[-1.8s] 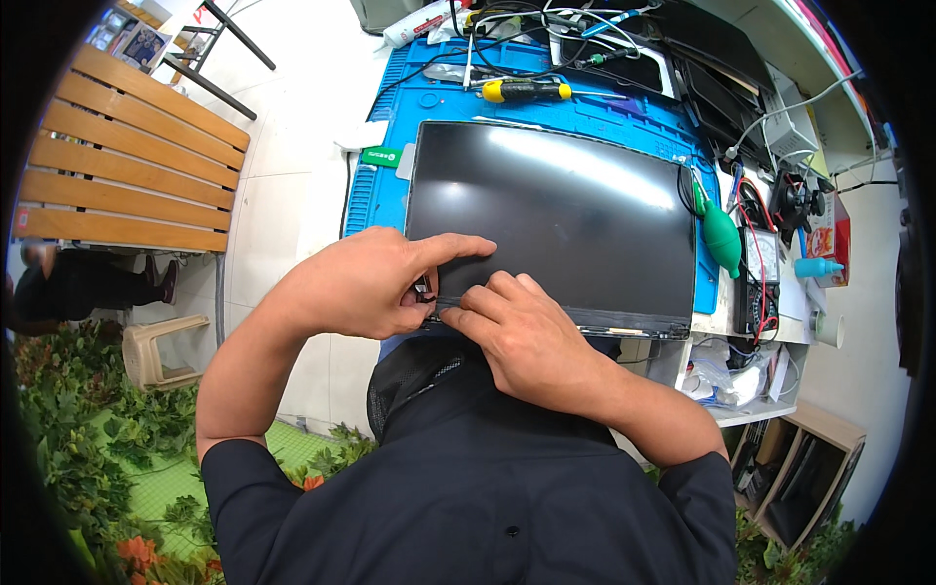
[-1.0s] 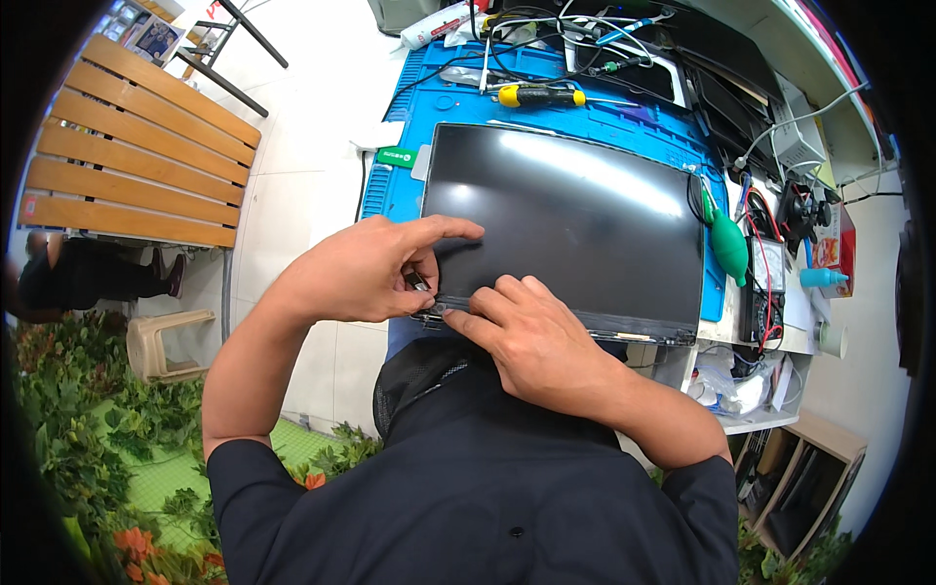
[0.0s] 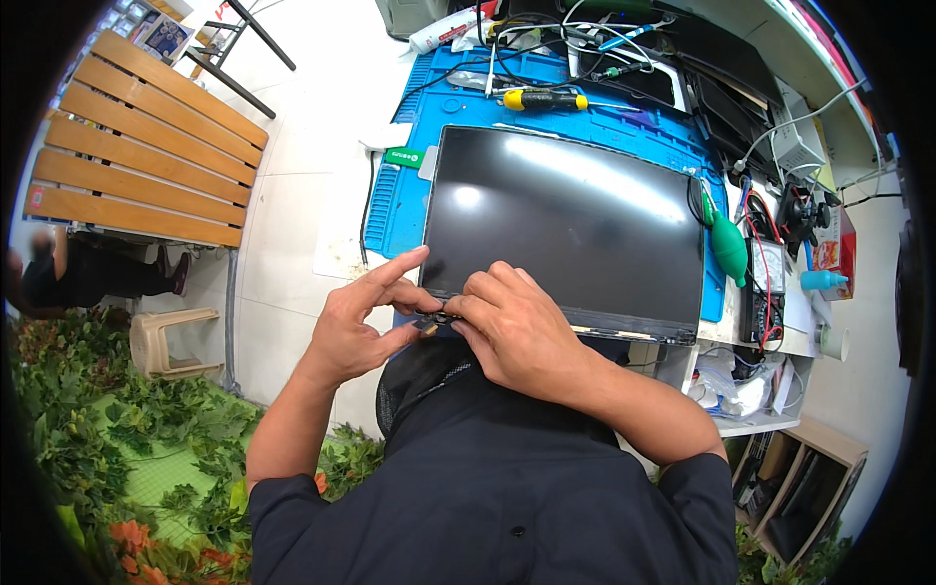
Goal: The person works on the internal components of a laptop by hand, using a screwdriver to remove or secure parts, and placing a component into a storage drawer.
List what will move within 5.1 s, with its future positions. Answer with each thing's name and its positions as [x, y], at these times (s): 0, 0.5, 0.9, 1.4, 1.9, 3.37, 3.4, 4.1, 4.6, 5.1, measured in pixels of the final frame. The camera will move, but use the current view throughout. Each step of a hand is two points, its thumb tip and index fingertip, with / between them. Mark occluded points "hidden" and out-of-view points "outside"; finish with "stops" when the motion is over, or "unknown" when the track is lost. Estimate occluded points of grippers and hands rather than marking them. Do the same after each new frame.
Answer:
black display cable with connector: [431, 320] [441, 315] [435, 298] [436, 276] [437, 271] [450, 273] stops
left hand: [417, 330]/[425, 248] [428, 322]/[427, 251] [432, 298]/[429, 251] [438, 289]/[434, 250] [430, 292]/[426, 255] [438, 291]/[431, 286] [439, 291]/[431, 285] [436, 295]/[434, 288] [441, 293]/[434, 292] [443, 292]/[434, 297]
right hand: [466, 327]/[459, 313] [463, 327]/[462, 315] [458, 325]/[460, 313] [465, 326]/[466, 314] [456, 286]/[446, 256] [467, 281]/[460, 262] [468, 282]/[461, 262] [468, 283]/[464, 265] [469, 288]/[464, 267] [481, 303]/[480, 282]

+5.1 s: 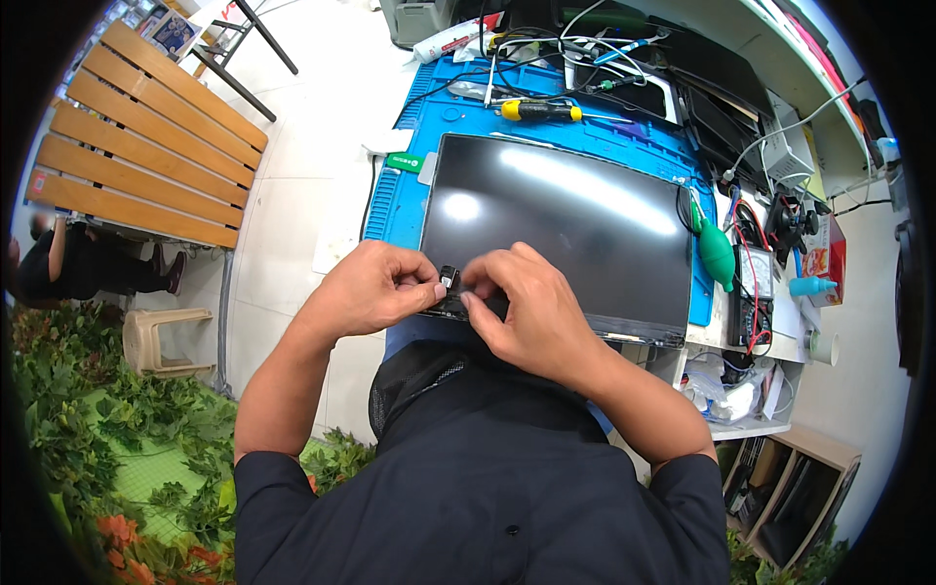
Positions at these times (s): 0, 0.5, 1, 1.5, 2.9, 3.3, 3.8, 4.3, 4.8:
black display cable with connector: [448, 278] [466, 277] [457, 275] [474, 283] [451, 300] [449, 301] [450, 299] [451, 296] [452, 284]
left hand: [438, 293]/[429, 298] [453, 287]/[445, 286] [442, 289]/[434, 287] [459, 292]/[446, 289] [429, 304]/[425, 293] [427, 301]/[421, 295] [426, 301]/[421, 297] [430, 301]/[422, 295] [433, 306]/[430, 294]
right hand: [475, 303]/[474, 282] [472, 328]/[469, 321] [473, 327]/[469, 319] [481, 306]/[480, 277] [496, 310]/[472, 300] [490, 323]/[469, 309] [495, 313]/[468, 299] [483, 302]/[457, 284] [464, 288]/[454, 272]

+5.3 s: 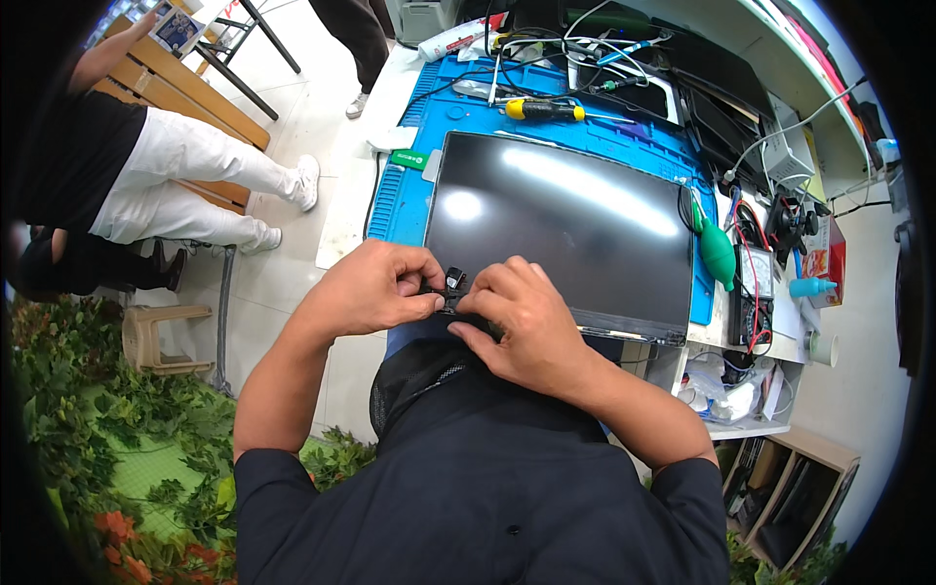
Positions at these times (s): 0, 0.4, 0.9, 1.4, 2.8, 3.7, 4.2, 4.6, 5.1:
left hand: [437, 306]/[431, 294] [447, 293]/[439, 283] [434, 298]/[427, 288] [445, 298]/[430, 290] [420, 313]/[395, 283] [416, 309]/[409, 288] [412, 329]/[403, 288] [403, 233]/[387, 223] [389, 228]/[378, 224]
right hand: [463, 329]/[468, 311] [463, 321]/[460, 307] [463, 321]/[460, 306] [463, 323]/[460, 307] [668, 362]/[679, 325] [664, 353]/[675, 344] [674, 357]/[691, 335] [706, 307]/[725, 284] [706, 254]/[731, 226]

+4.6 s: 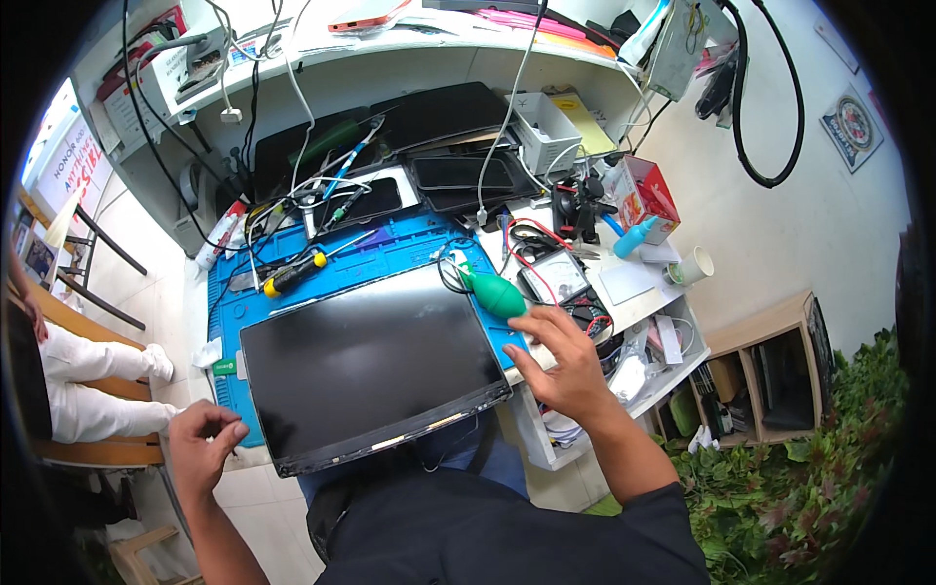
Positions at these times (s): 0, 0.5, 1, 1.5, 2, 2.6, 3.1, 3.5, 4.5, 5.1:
green rubber air blower: [497, 295] [504, 286] [510, 287] [516, 288] stops
small black wire loop: [455, 275] [455, 275] [457, 270] [474, 260] [472, 270] [472, 270] [472, 270] [472, 270] hidden hidden
left hand: [248, 427]/[235, 422] [240, 425]/[234, 423] [230, 423]/[228, 419] [237, 444]/[234, 438] [285, 479]/[281, 464] [290, 477]/[284, 468] [290, 466]/[288, 456] [234, 444]/[234, 444] [231, 405]/[231, 411] [238, 400]/[236, 402]
right hand: [511, 353]/[515, 324] [499, 300]/[507, 262] [482, 288]/[484, 283] [490, 283]/[492, 276] [525, 405]/[512, 392] [517, 401]/[506, 392] [511, 414]/[503, 381] [536, 394]/[543, 395] [487, 345]/[501, 355] [457, 351]/[474, 355]

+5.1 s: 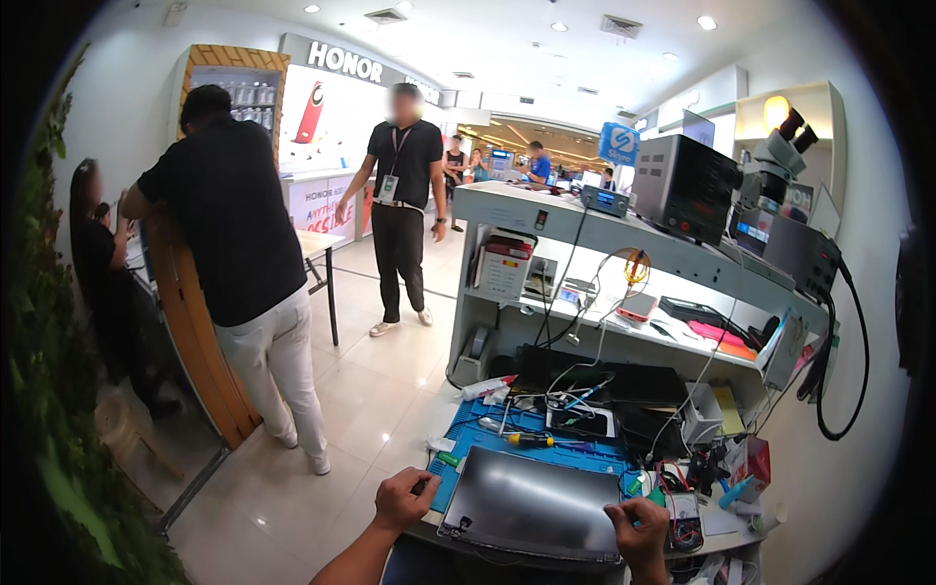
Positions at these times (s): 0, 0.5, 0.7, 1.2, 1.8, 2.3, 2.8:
left hand: [438, 480]/[431, 480] [435, 479]/[429, 478] [437, 480]/[429, 478] [415, 463]/[405, 461] [422, 463]/[414, 460] [401, 452]/[392, 444] [386, 439]/[378, 433]
right hand: [610, 511]/[617, 516] [640, 497]/[640, 493] [633, 506]/[637, 499] [666, 540]/[675, 538] outside unknown

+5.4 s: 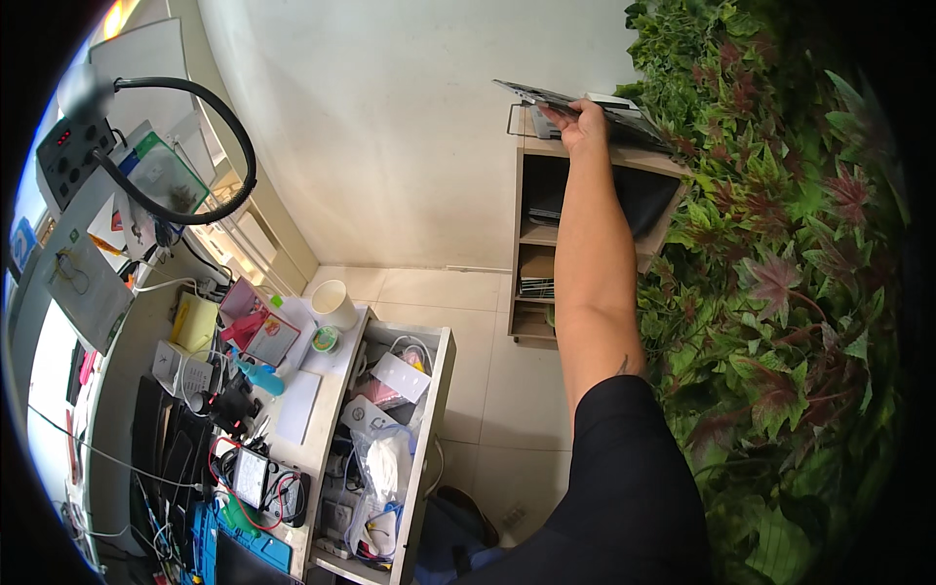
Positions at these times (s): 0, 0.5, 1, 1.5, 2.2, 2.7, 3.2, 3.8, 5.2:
laptop base with exposed internals: [578, 111] [563, 80] [571, 97] [550, 84] [522, 124] [491, 190] hidden hidden outside
right hand: [572, 100]/[567, 95] [578, 81]/[571, 78] [579, 98]/[570, 91] [569, 98]/[563, 93] [578, 139]/[576, 138] [598, 223]/[573, 215] outside/[263, 561] outside [253, 562]/[242, 550]

